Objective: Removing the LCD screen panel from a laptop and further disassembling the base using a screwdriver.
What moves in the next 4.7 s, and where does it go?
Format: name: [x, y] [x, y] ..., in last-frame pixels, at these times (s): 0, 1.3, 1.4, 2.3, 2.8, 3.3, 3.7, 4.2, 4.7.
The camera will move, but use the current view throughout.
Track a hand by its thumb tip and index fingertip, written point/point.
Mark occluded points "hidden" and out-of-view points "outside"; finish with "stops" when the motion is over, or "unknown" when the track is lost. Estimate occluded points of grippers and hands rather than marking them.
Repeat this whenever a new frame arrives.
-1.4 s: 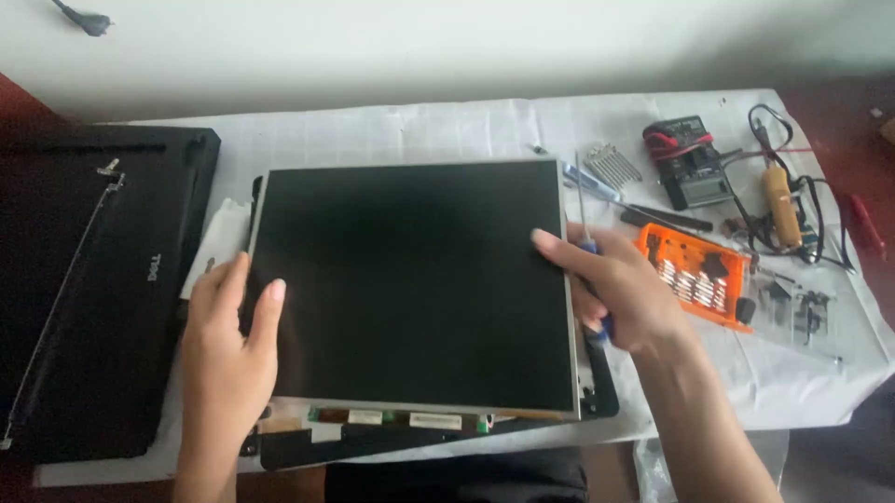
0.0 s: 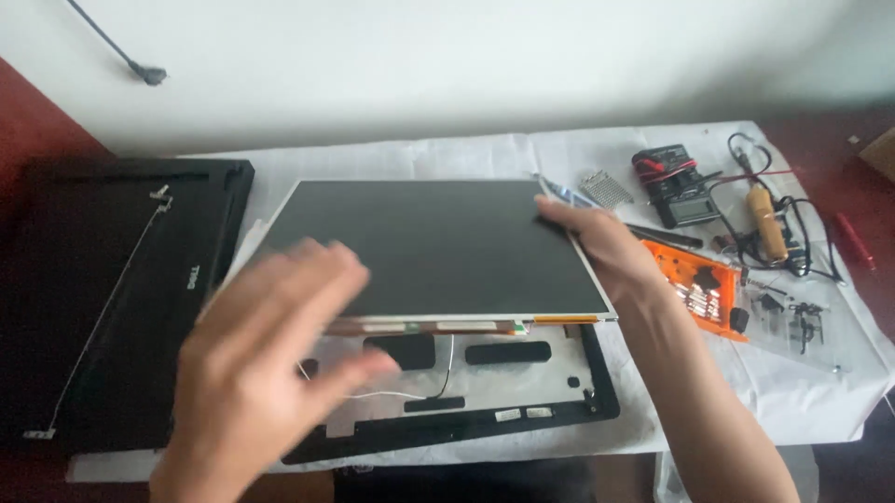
LCD screen panel: [417, 254] [416, 304] [419, 317] [437, 336] stops
blue-handled screwdriver: hidden [612, 178] [583, 185] [498, 206] [496, 212] [501, 210] [507, 203] [483, 194] [495, 199]
left hand: [393, 354]/[360, 275] [414, 187]/[417, 178] [418, 204]/[417, 193] [436, 225]/[436, 216] [466, 220]/[460, 218] [465, 221]/[462, 218] [464, 221]/[462, 217] [467, 221]/[460, 219] [467, 222]/[453, 224]
right hand: [538, 200]/[529, 226] [571, 172]/[569, 153] [545, 178]/[539, 164] [486, 221]/[482, 212] [486, 225]/[493, 222] [486, 220]/[489, 211] [493, 216]/[494, 208] [502, 214]/[499, 220] [503, 209]/[501, 215]

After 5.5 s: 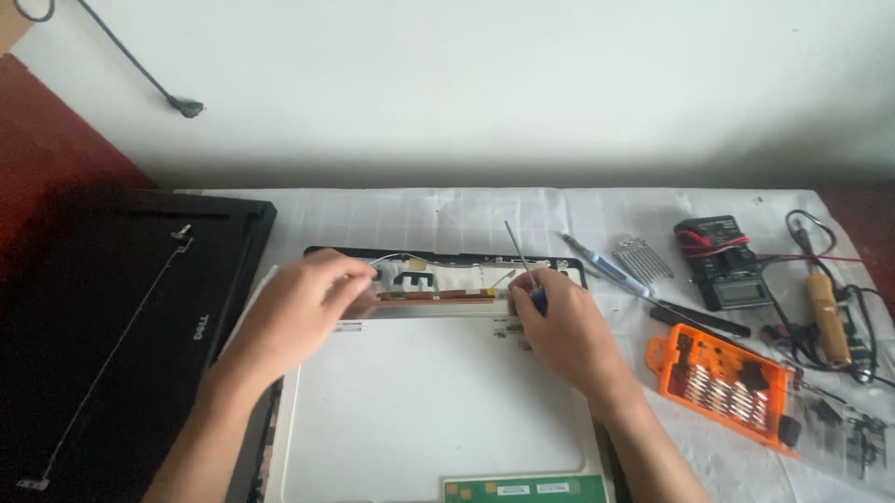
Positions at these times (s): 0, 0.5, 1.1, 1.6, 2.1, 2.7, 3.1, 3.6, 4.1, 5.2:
LCD screen panel: [439, 412] [433, 396] [433, 396] [427, 391] [434, 386] [432, 394] [430, 394] [432, 389] [433, 389] [432, 438]
blue-handled screwdriver: [536, 291] [530, 293] [532, 299] [529, 298] [536, 291] [533, 285] [537, 282] [537, 284] [541, 283] [570, 301]
left hand: [364, 277]/[372, 274] [375, 311]/[382, 293] [375, 316]/[379, 300] [371, 319]/[379, 298] [377, 321]/[367, 297] [383, 327]/[358, 312] [385, 325]/[360, 304] [381, 323]/[360, 308] [375, 321]/[360, 302] [268, 391]/[262, 368]
right hand: [516, 294]/[518, 288] [491, 307]/[509, 303] [485, 311]/[494, 298] [487, 309]/[492, 295] [489, 305]/[493, 289] [485, 304]/[490, 285] [489, 303]/[493, 286] [490, 301]/[493, 288] [498, 282]/[494, 285] [567, 257]/[538, 252]

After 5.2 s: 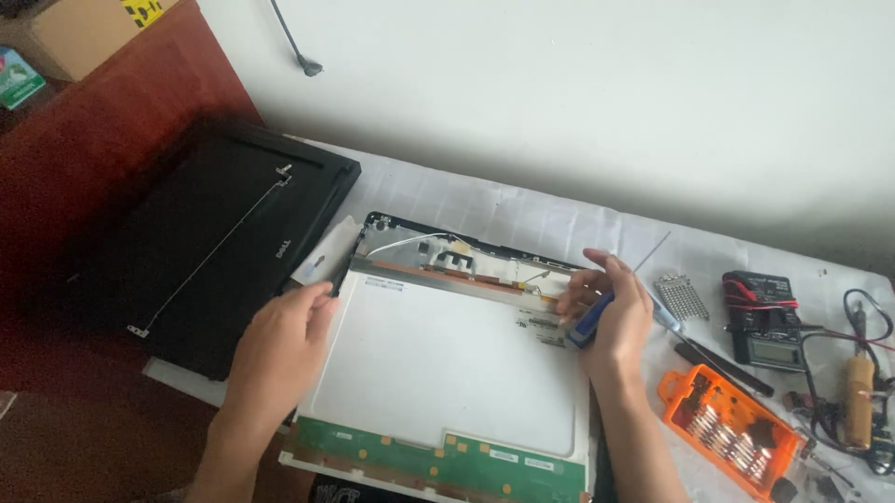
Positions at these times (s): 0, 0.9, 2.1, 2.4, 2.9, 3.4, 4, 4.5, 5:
LCD screen panel: [450, 383] [444, 374] [374, 326] [407, 321] [454, 309] [379, 297] [202, 222] [216, 235] [228, 229]
blue-handled screwdriver: [601, 305] [622, 306] [589, 311] [574, 312] [605, 266] [574, 329] [570, 325] [574, 323] [586, 321]
left hand: [332, 304]/[329, 288] [369, 294]/[379, 281] [250, 255]/[273, 241] [288, 245]/[309, 226] [355, 216]/[369, 223] [271, 251]/[281, 245] [119, 263]/[100, 237] [146, 281]/[111, 250] [214, 251]/[220, 235]
right hand: [609, 264]/[584, 255] [634, 273]/[625, 259] [581, 255]/[570, 258] [551, 268]/[545, 298] [565, 256]/[558, 264] [565, 264]/[526, 278] [558, 265]/[530, 274] [560, 268]/[533, 275] [581, 262]/[549, 273]

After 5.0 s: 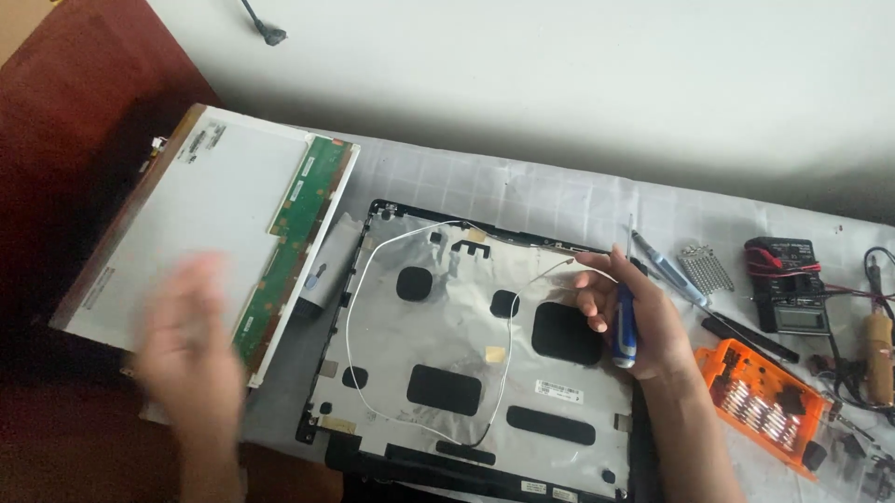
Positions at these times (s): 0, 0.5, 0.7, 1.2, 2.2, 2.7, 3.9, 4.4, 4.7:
foil-lined laptop lid cover: [478, 352] [478, 352] [478, 352] [478, 352] [478, 352] [478, 352] [473, 349] [392, 301] [237, 230]
blue-handled screwdriver: [625, 310] [663, 296] [653, 292] [616, 306] [617, 306] [614, 307] [627, 306] [685, 303] [646, 300]
left hand: [208, 285]/[211, 264] [362, 284]/[355, 296] [362, 278]/[342, 256] [427, 295]/[431, 267] [516, 309]/[517, 298] [476, 259]/[482, 242] [381, 287]/[347, 268] [247, 260]/[251, 280] [65, 296]/[74, 287]
right hand: [615, 247]/[580, 260] [678, 242]/[640, 245] [677, 240]/[626, 240] [610, 250]/[574, 257] [610, 247]/[573, 256] [607, 249]/[570, 259] [619, 251]/[590, 257] [689, 247]/[666, 243] [642, 243]/[623, 249]

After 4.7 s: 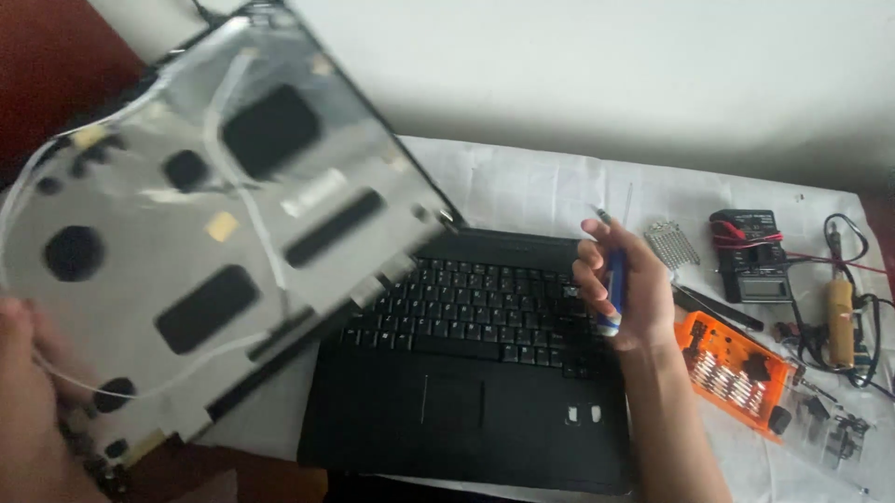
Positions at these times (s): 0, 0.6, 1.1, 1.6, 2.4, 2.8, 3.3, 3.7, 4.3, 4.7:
foil-lined laptop lid cover: [203, 231] [136, 255] [164, 251] stops
blue-handled screwdriver: [615, 279] [602, 271] [595, 268] [597, 154] [612, 189] [588, 165] [625, 194] [644, 186] [614, 188] [557, 236]
left hand: [12, 309]/[22, 299] [14, 361]/[54, 383] [233, 278]/[210, 246] [608, 174]/[617, 155] [621, 208]/[634, 176] [594, 180]/[606, 148] [632, 210]/[639, 182] [631, 207]/[643, 186] [633, 218]/[612, 193] [598, 235]/[599, 230]
right hand: [609, 222]/[591, 229] [607, 223]/[640, 180] [619, 228]/[561, 208] [613, 206]/[595, 202] [589, 233]/[584, 224] [583, 224]/[579, 218] [583, 229]/[583, 223] [590, 215]/[597, 227] [601, 240]/[616, 178] [577, 232]/[587, 210]

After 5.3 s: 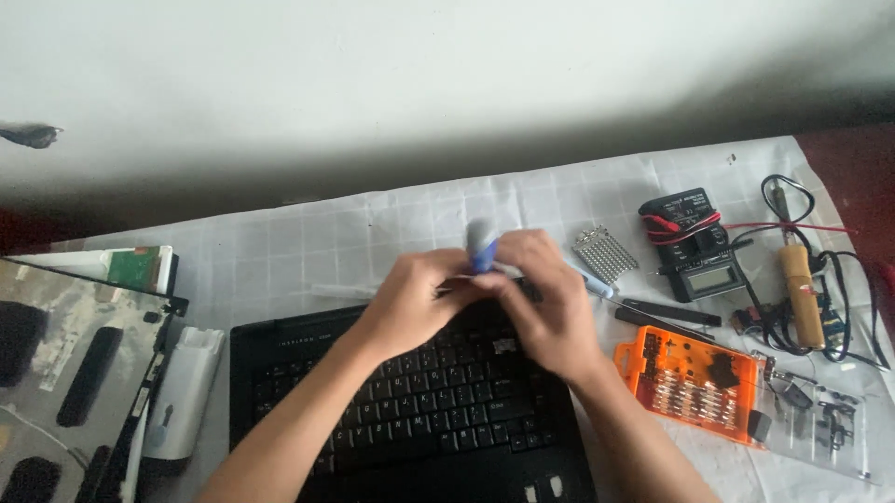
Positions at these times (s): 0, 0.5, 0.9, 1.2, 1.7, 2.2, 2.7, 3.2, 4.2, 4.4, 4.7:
blue-handled screwdriver: [481, 251] [511, 243] [514, 242] [524, 245] [507, 241] [516, 238] [510, 233] [516, 243] [523, 241] [511, 227] [526, 224]
left hand: [504, 285]/[498, 288] [508, 286]/[505, 271] [502, 282]/[499, 271] [493, 281]/[489, 272] [493, 280]/[486, 270] [500, 283]/[492, 274] [499, 279]/[498, 272] [487, 280]/[490, 275] [496, 282]/[501, 275] [489, 278]/[491, 270] [477, 289]/[478, 282]
right hand: [478, 279]/[478, 260] [489, 268]/[485, 242] [491, 265]/[480, 234] [484, 274]/[480, 232] [482, 274]/[479, 244] [485, 272]/[481, 245] [486, 269]/[484, 250] [483, 273]/[483, 249] [486, 276]/[502, 244] [480, 269]/[485, 253] [503, 257]/[504, 229]

